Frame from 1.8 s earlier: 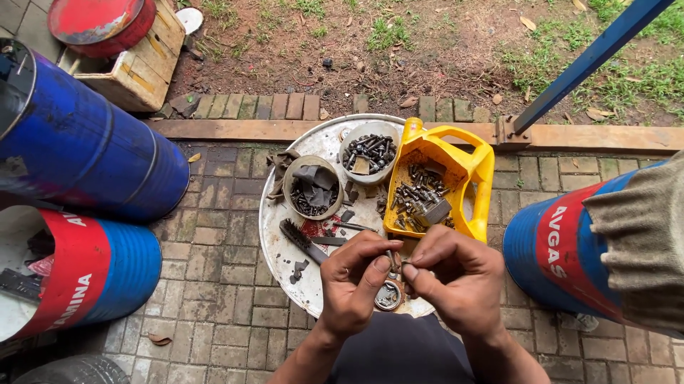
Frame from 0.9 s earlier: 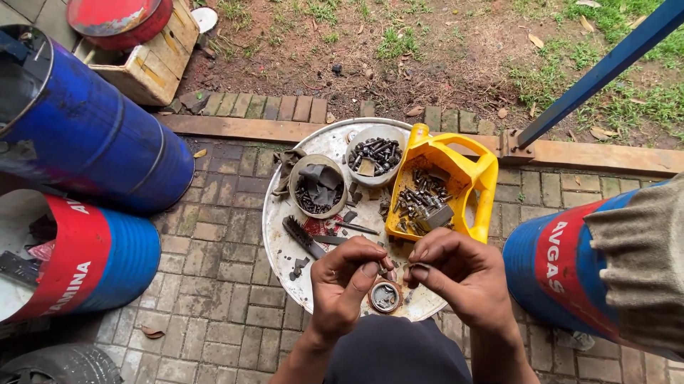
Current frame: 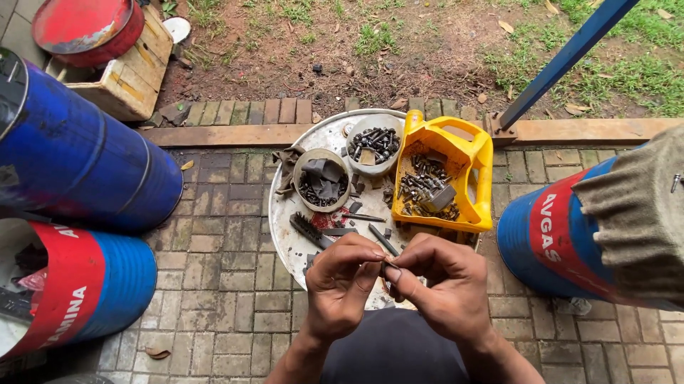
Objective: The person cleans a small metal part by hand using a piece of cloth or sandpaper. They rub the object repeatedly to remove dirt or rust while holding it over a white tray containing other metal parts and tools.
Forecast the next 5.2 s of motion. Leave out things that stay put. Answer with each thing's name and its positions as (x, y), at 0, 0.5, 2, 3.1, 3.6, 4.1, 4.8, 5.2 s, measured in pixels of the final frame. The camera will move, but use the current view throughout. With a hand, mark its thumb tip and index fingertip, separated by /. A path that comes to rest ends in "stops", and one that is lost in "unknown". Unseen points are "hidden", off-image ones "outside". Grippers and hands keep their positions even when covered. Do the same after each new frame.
small metal part: (384, 263) (374, 254) (360, 250) (367, 246) (365, 241) (366, 240) (359, 237) (360, 235)
small dark sandpaper piece: (391, 265) (393, 245) (380, 251) (371, 250) (372, 244) (372, 244) (374, 244) (367, 242)
left hand: (378, 263)/(381, 257) (368, 251)/(373, 247) (355, 246)/(363, 231) (363, 241)/(368, 232) (362, 238)/(368, 229) (363, 237)/(368, 228) (353, 232)/(360, 224) (357, 232)/(360, 225)
right hand: (387, 270)/(394, 272) (394, 250)/(402, 252) (381, 257)/(383, 247) (372, 255)/(372, 246) (377, 248)/(379, 245) (376, 246)/(379, 244) (375, 248)/(379, 245) (369, 245)/(372, 244)

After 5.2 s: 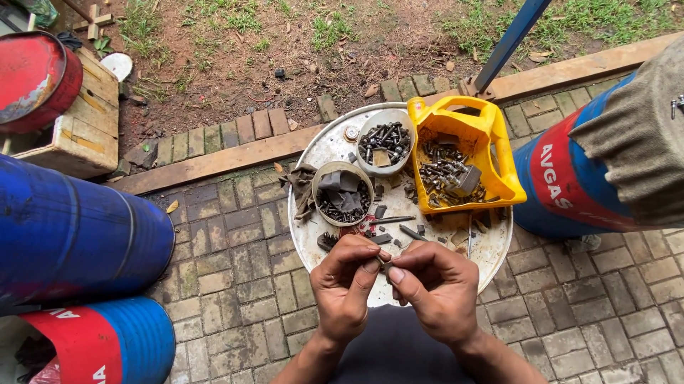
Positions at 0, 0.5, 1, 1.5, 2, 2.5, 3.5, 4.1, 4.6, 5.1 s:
right hand: (392, 271)/(395, 268) (397, 268)/(402, 266) (395, 265)/(400, 264) (391, 272)/(397, 272) (392, 269)/(396, 269) (399, 264)/(402, 263) (397, 262)/(403, 264) (400, 261)/(405, 263) (402, 261)/(409, 263) (404, 271)/(410, 274)

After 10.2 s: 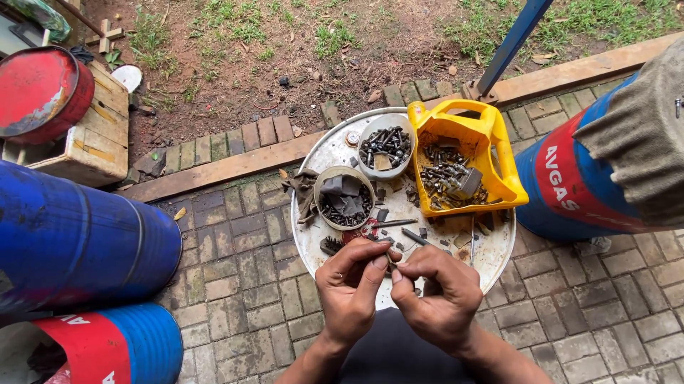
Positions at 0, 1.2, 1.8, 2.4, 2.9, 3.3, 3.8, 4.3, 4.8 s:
small dark sandpaper piece: (394, 268) (397, 259) (395, 268) (409, 258) (400, 270) (393, 272) (397, 266) stops
right hand: (398, 267)/(403, 272) (400, 264)/(404, 265) (397, 272)/(404, 268) (409, 266)/(417, 249) (403, 277)/(404, 267) (394, 277)/(396, 272) (396, 270)/(400, 269) (400, 267)/(404, 268) (400, 271)/(406, 271)

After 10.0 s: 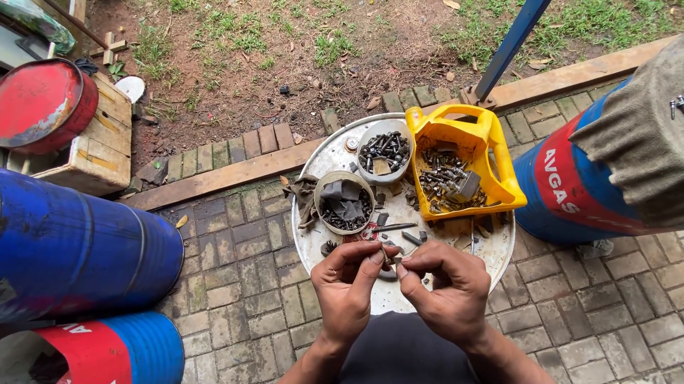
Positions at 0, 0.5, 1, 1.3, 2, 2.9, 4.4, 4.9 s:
left hand: (380, 255)/(381, 247) (385, 254)/(384, 247) (380, 255)/(380, 246) (368, 251)/(364, 244) (369, 255)/(367, 248) (377, 257)/(380, 246) (387, 256)/(389, 243) (387, 254)/(389, 243)
right hand: (400, 265)/(406, 267) (393, 265)/(397, 268) (390, 265)/(395, 268) (393, 264)/(401, 244) (393, 267)/(397, 259) stops

